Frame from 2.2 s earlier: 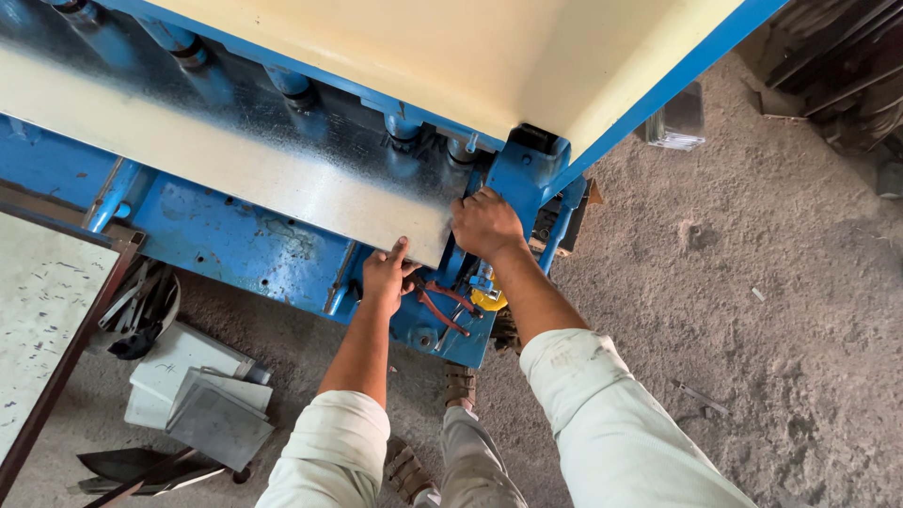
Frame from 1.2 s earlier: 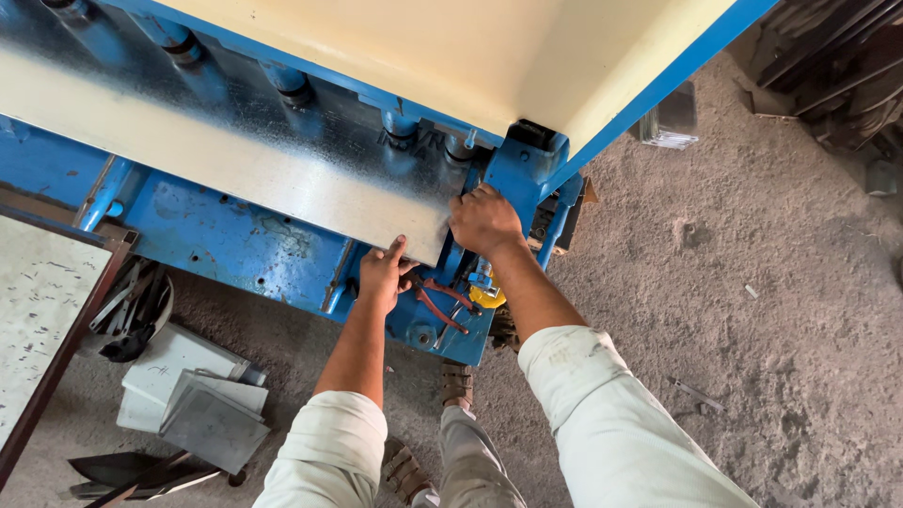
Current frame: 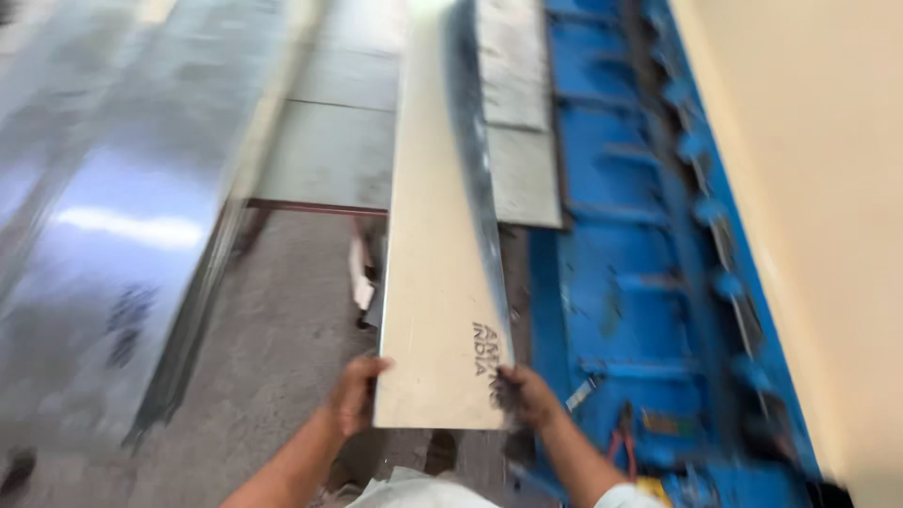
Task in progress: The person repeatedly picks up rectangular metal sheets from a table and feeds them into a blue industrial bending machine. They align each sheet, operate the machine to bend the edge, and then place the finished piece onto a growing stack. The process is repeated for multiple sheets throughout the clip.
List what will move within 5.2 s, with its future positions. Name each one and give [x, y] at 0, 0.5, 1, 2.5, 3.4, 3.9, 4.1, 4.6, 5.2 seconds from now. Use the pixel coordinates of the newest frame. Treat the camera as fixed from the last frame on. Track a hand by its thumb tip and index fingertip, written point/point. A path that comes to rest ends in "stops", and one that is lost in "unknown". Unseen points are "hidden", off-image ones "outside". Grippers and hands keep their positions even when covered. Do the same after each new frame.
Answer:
long galvanized metal sheet: [443, 205] outside outside outside outside outside outside outside hidden
long galvanized metal sheet: [148, 212] [148, 212] [148, 212] [227, 190] [218, 124] [230, 201] [236, 219] [319, 219] [482, 201]
left hand: [386, 358]/[406, 360] [72, 249]/[82, 244] [14, 256]/[34, 269] [100, 297]/[71, 285] [164, 290]/[156, 297] [93, 324]/[78, 327] [148, 347]/[146, 361] [210, 339]/[235, 326] [446, 378]/[446, 385]
right hand: [503, 360]/[492, 362] [185, 217]/[172, 224] [248, 241]/[251, 247] [281, 291]/[299, 278] [263, 249]/[264, 260] [254, 325]/[261, 324] [247, 342]/[253, 340] [341, 431]/[300, 397] [511, 394]/[513, 393]

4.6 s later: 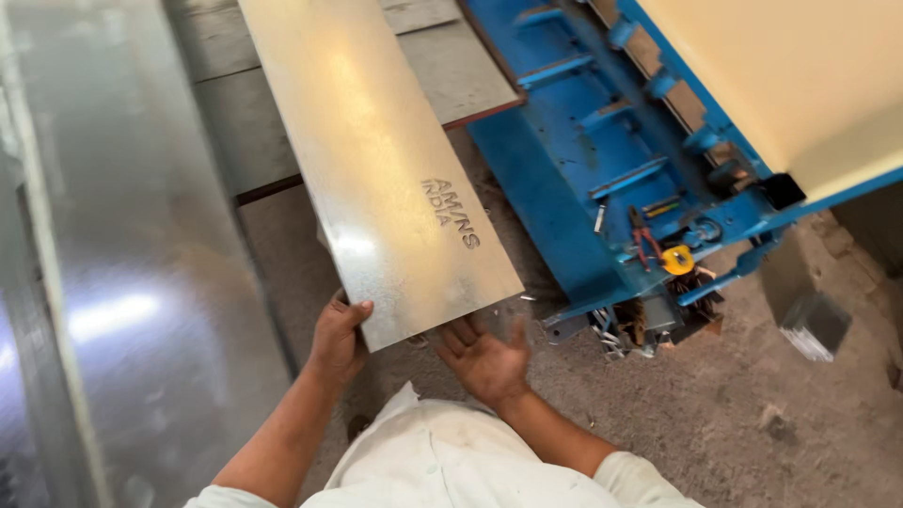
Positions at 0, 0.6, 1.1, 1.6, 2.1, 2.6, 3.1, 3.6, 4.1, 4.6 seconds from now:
long galvanized metal sheet: [378, 155] [525, 71] [571, 52] [599, 51] [635, 78] [636, 87] [635, 87] [616, 60] [603, 63] [601, 65]
left hand: [370, 302]/[375, 284] [540, 249]/[538, 256] [573, 223]/[570, 225] [590, 202]/[588, 208] [609, 192]/[605, 200] [600, 201]/[592, 210] [602, 196]/[589, 206] [603, 200]/[595, 210] [615, 201]/[599, 212] [614, 204]/[593, 213]
right hand: [521, 316]/[462, 313] [585, 240]/[584, 239] [625, 210]/[624, 211] [670, 196]/[670, 194] [673, 195]/[679, 196] [674, 196]/[679, 198] [676, 194]/[680, 196] [679, 191]/[681, 195] [674, 195]/[678, 198] [657, 209]/[662, 209]

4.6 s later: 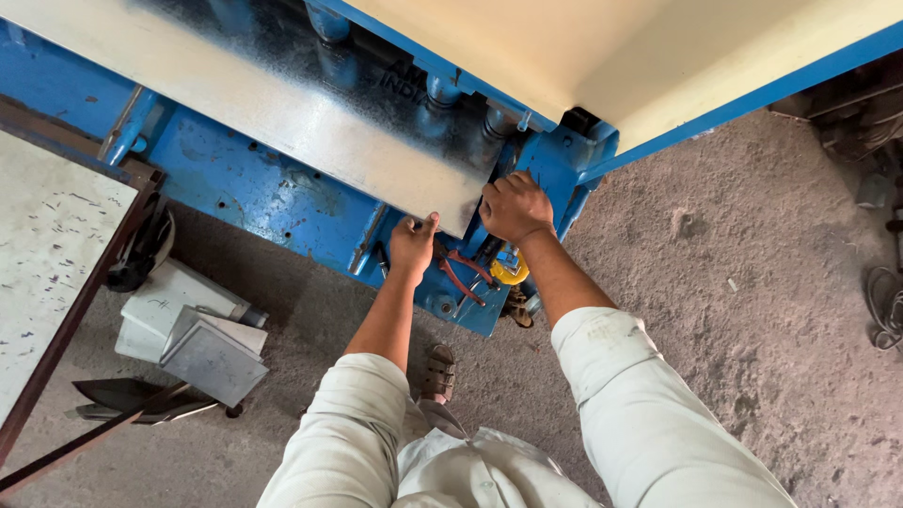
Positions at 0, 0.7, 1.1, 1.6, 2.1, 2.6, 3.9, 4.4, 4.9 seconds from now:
long galvanized metal sheet: [271, 96] [277, 83] [275, 82] [278, 82] [256, 104] [220, 154] hidden outside outside
left hand: [438, 215]/[423, 237] [437, 215]/[423, 236] [438, 214]/[422, 238] [440, 214]/[427, 235] [440, 218]/[439, 221] [455, 230]/[458, 227] outside outside outside
right hand: [486, 201]/[491, 197] [488, 200]/[493, 195] [489, 200]/[494, 193] [490, 198]/[496, 194] [484, 202]/[498, 203] [505, 195]/[508, 187] outside outside outside

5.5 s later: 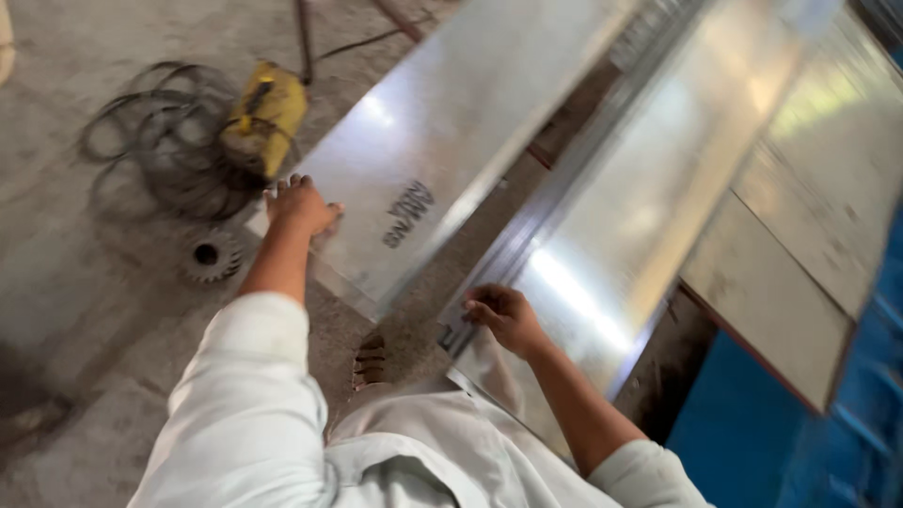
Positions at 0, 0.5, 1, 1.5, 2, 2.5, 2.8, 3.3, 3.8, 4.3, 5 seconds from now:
long galvanized metal sheet: [444, 141] [532, 120] [532, 120] [532, 120] [532, 120] [532, 120] hidden hidden hidden hidden hidden
long galvanized metal sheet: [649, 212] [576, 242] [580, 196] [628, 214] [659, 257] [627, 301] [613, 308] [701, 348] [769, 387] [798, 416] [798, 420]
left hand: [345, 203]/[308, 173] [451, 310]/[448, 311] [470, 272]/[453, 256] [551, 311]/[541, 298] [613, 422]/[603, 386] [530, 398]/[505, 357] [532, 430]/[530, 429] [625, 481]/[624, 482] outside outside outside
right hand: [475, 305]/[471, 298] [569, 374]/[566, 370] [532, 353]/[575, 343] [550, 359]/[597, 360] [631, 381]/[610, 368] [627, 436]/[613, 439] [645, 456]/[635, 458] outside outside outside outside

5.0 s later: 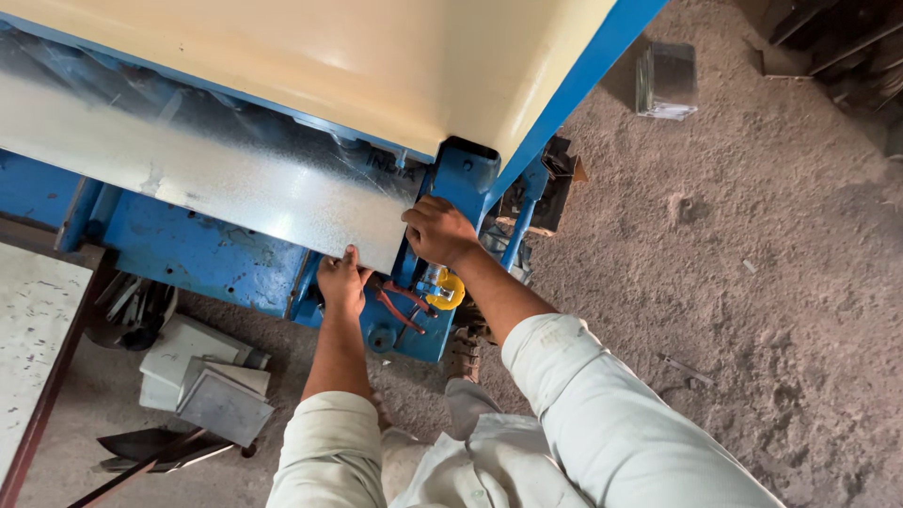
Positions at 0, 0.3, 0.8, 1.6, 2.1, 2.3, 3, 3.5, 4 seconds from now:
long galvanized metal sheet: [212, 162] [213, 165] [213, 162] [210, 158] [196, 153] [198, 154] [195, 150] [196, 147] [205, 154]
left hand: [351, 245]/[349, 253] [352, 242]/[349, 246] [347, 233]/[342, 228] [345, 239]/[345, 248] stops
right hand: [413, 228]/[409, 224] [414, 222]/[408, 218] [403, 214]/[401, 206] stops

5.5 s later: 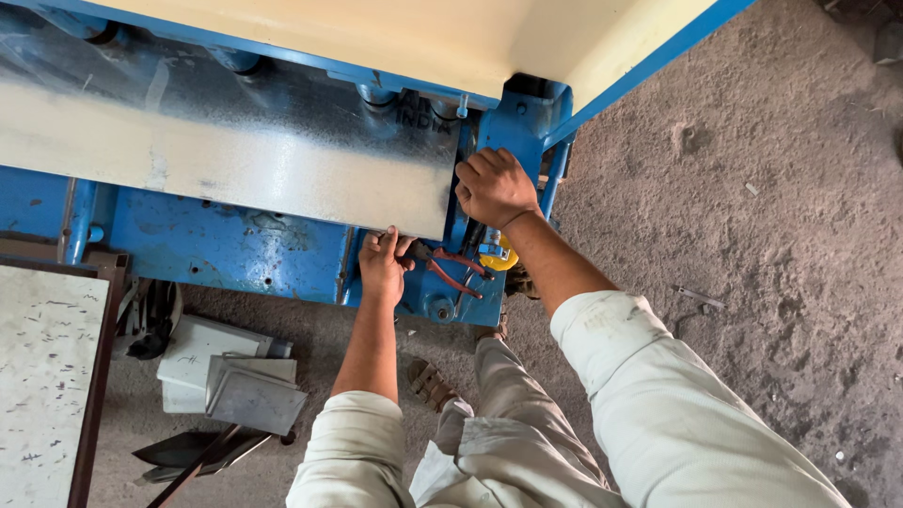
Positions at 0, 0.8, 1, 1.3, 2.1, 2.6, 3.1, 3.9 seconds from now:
long galvanized metal sheet: [233, 145] [239, 139] [226, 131] [217, 131] [137, 356] outside outside outside
left hand: [391, 227]/[395, 227] [394, 225]/[395, 227] [398, 226]/[399, 228] [403, 225]/[397, 217] [341, 412]/[336, 388] outside outside outside
right hand: [467, 183]/[468, 178] [469, 185]/[472, 177] [471, 184]/[474, 177] [471, 185]/[472, 181] [439, 157]/[444, 143] outside outside outside

